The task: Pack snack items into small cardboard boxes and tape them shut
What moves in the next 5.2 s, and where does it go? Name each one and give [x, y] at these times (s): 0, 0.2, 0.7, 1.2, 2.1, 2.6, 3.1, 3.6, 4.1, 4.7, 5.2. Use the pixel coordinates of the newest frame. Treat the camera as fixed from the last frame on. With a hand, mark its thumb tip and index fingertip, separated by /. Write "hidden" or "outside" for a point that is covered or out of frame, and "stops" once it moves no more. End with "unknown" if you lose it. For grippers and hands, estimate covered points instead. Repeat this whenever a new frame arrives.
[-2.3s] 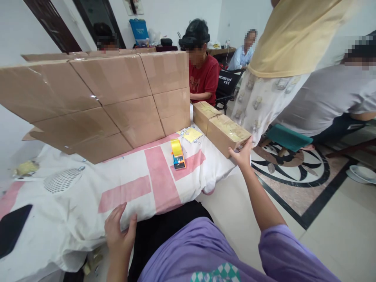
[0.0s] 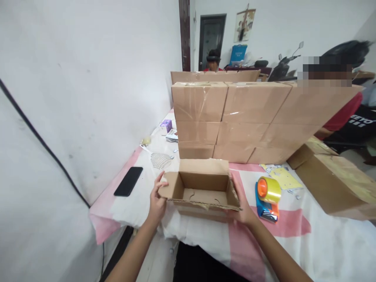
small taped cardboard box: [201, 192] hidden hidden hidden [213, 189] [210, 190] [211, 187] [221, 189] [227, 193] [227, 193] [237, 203]
purple snack pack: [166, 125] [166, 125] [168, 128] [171, 134] [224, 191] [223, 190] [222, 189] [220, 190] hidden hidden hidden
tape dispenser with yellow tape: [268, 197] [268, 197] [268, 197] [268, 197] [268, 197] [268, 197] [268, 197] [268, 197] [268, 197] [268, 197] [280, 214]
left hand: [167, 187]/[165, 180] [166, 156]/[156, 148] unknown

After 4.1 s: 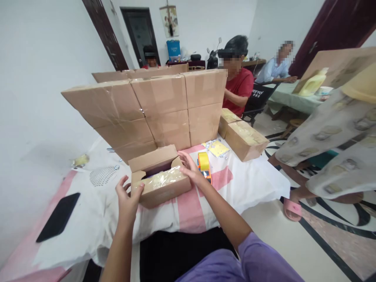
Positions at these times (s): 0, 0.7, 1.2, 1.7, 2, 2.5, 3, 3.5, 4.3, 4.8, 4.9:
small taped cardboard box: [161, 179] [163, 178] [161, 183] [162, 186] [162, 186] [162, 186] [162, 186] [164, 184] [163, 182] [156, 191] [158, 191]
tape dispenser with yellow tape: [204, 165] [204, 165] [205, 176] [208, 181] [210, 177] [221, 196] [207, 170] stops
strip of clear tape: hidden hidden hidden hidden hidden hidden [154, 197] [167, 176] [165, 169] hidden hidden
left hand: [142, 183]/[126, 177] [170, 188]/[166, 173] [175, 189]/[172, 178] [207, 208]/[210, 215] [208, 213]/[209, 221] [164, 210]/[169, 211] [161, 195]/[153, 183] [156, 179]/[146, 168] [163, 186]/[167, 177] [160, 203]/[162, 192] [164, 208]/[161, 192]
right hand: [178, 169]/[178, 154] [206, 159]/[211, 155] [205, 172]/[204, 169] [218, 180]/[214, 186] [226, 166]/[219, 174] [237, 181]/[223, 185] [210, 165]/[218, 159] [190, 173]/[191, 178] [168, 170]/[172, 156] [180, 222]/[180, 176] [193, 185]/[193, 165]

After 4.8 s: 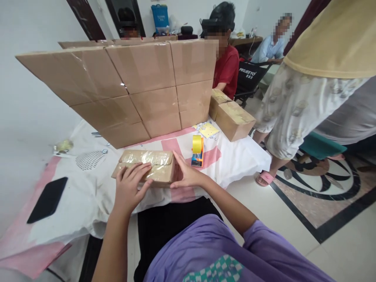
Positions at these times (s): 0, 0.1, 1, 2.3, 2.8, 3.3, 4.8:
small taped cardboard box: [146, 168] [148, 168] [148, 165] [149, 164] [149, 164] [147, 163] [274, 146]
left hand: [151, 178]/[152, 168] [155, 182]/[151, 169] [153, 178]/[151, 165] [155, 178]/[151, 164] [154, 178]/[151, 165] [155, 176]/[151, 163] [138, 186]/[130, 178]
right hand: [170, 192]/[169, 154] [183, 161]/[183, 143] [204, 129]/[202, 128] [181, 164]/[182, 163] [177, 164]/[177, 165] [176, 169]/[173, 161] [262, 167]/[304, 159]

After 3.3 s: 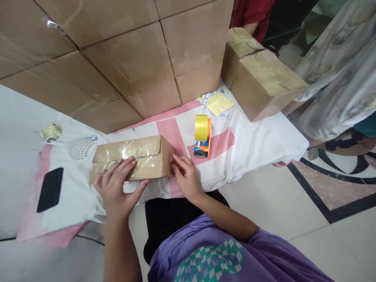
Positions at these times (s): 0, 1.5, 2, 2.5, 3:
small taped cardboard box: [133, 160] outside [296, 94] [262, 95] [262, 95]
small taped cardboard box: hidden hidden [1, 97] [23, 99] outside
left hand: [145, 176]/[137, 162] [122, 192]/[110, 183] [98, 190]/[86, 180] [41, 110]/[12, 96] outside
right hand: [173, 165]/[168, 154] [299, 162]/outside [268, 124]/[327, 110] [263, 138]/[296, 131] unknown

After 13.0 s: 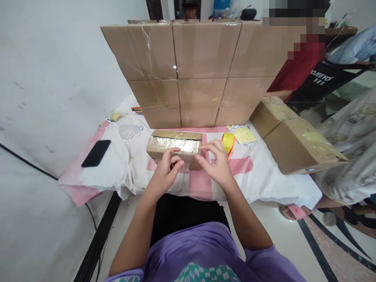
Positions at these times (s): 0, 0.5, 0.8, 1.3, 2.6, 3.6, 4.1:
small white and blue sticker: hidden hidden hidden hidden hidden [242, 124] [200, 155]
strip of clear tape: [188, 154] [173, 144] [180, 144] hidden hidden hidden hidden
left hand: [181, 162]/[179, 153] [170, 159]/[164, 148] [181, 157]/[181, 146] [180, 160]/[178, 150] [194, 171]/[193, 173] [189, 170]/[187, 173] [155, 140]/[151, 133]
right hand: [202, 154]/[205, 150] [184, 135]/[186, 138] [184, 140]/[185, 135] [243, 135]/[242, 134] [240, 126]/[238, 125] [241, 124]/[241, 124] [201, 153]/[202, 154]

